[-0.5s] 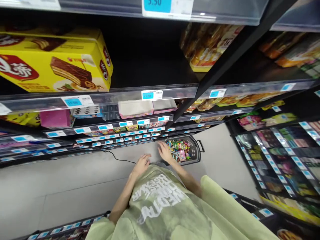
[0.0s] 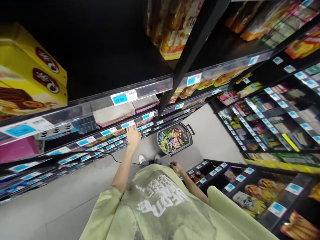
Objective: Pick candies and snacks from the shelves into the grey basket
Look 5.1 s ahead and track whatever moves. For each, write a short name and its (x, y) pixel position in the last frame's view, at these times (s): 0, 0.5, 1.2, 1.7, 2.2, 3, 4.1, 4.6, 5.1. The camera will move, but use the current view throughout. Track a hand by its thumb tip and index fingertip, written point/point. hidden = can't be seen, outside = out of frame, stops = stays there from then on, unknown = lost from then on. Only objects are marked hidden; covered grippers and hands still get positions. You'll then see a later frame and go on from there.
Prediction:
light blue chocolate biscuit box: (170, 146) (170, 146) (170, 146) (170, 146) (170, 146) (170, 146) hidden (171, 171) (153, 197)
left hand: (138, 130)/(135, 124) (130, 129)/(131, 126) (156, 165)/(158, 161) (166, 181)/(166, 177) (194, 195)/(194, 184) (192, 203)/(196, 194) unknown

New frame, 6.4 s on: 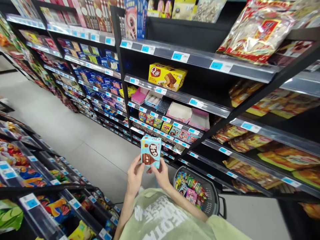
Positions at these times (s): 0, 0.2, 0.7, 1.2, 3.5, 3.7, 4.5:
light blue chocolate biscuit box: (151, 152) (152, 152) (147, 157) (154, 158) (136, 157) (143, 154) (145, 151)
left hand: (143, 163)/(141, 155) (147, 165)/(142, 153) (153, 168)/(145, 154) (149, 168)/(150, 159) (128, 166)/(139, 161) (131, 165)/(137, 158) (137, 164)/(135, 158)
right hand: (152, 166)/(153, 161) (152, 165)/(154, 161) (149, 174)/(151, 161) (159, 172)/(151, 174) (142, 159)/(141, 152) unknown

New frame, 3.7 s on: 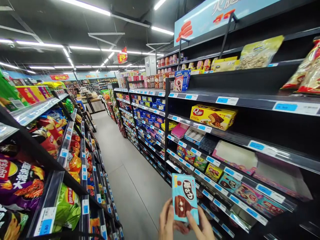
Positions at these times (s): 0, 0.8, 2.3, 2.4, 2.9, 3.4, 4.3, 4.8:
light blue chocolate biscuit box: (185, 199) (188, 194) (181, 201) (177, 198) (178, 199) (190, 206) (222, 198) (222, 181)
left hand: (171, 207)/(177, 201) (178, 209)/(175, 200) (186, 215)/(179, 201) (180, 210)/(177, 202) (177, 208)/(177, 201) (188, 213)/(189, 208) (215, 228)/(211, 216) (197, 224)/(199, 223)

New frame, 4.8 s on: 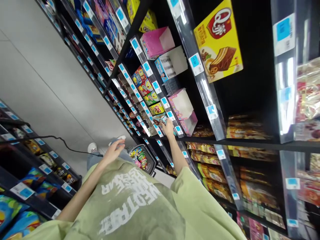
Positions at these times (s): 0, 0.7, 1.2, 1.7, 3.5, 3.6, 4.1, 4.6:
light blue chocolate biscuit box: (160, 119) (159, 118) (161, 118) (145, 125) (114, 126) (113, 125) (120, 123) (137, 138)
left hand: (124, 144)/(125, 141) (127, 145)/(127, 143) (128, 145)/(128, 144) (137, 144)/(137, 143) (106, 164)/(98, 157) (106, 162)/(97, 158) (109, 145)/(107, 142) (128, 131)/(126, 128)
right hand: (162, 122)/(166, 118) (161, 120)/(164, 118) (163, 118)/(164, 118) (165, 118)/(164, 116) (115, 130)/(116, 130) (115, 128)/(116, 129) (122, 129)/(121, 127) (144, 142)/(143, 136)

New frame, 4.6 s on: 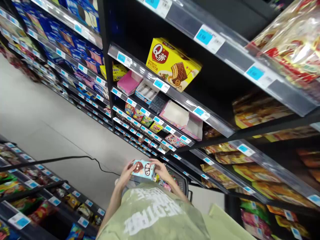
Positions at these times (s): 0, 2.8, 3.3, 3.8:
light blue chocolate biscuit box: (143, 169) (139, 163) stops
left hand: (135, 163)/(135, 159) (140, 173)/(135, 159) stops

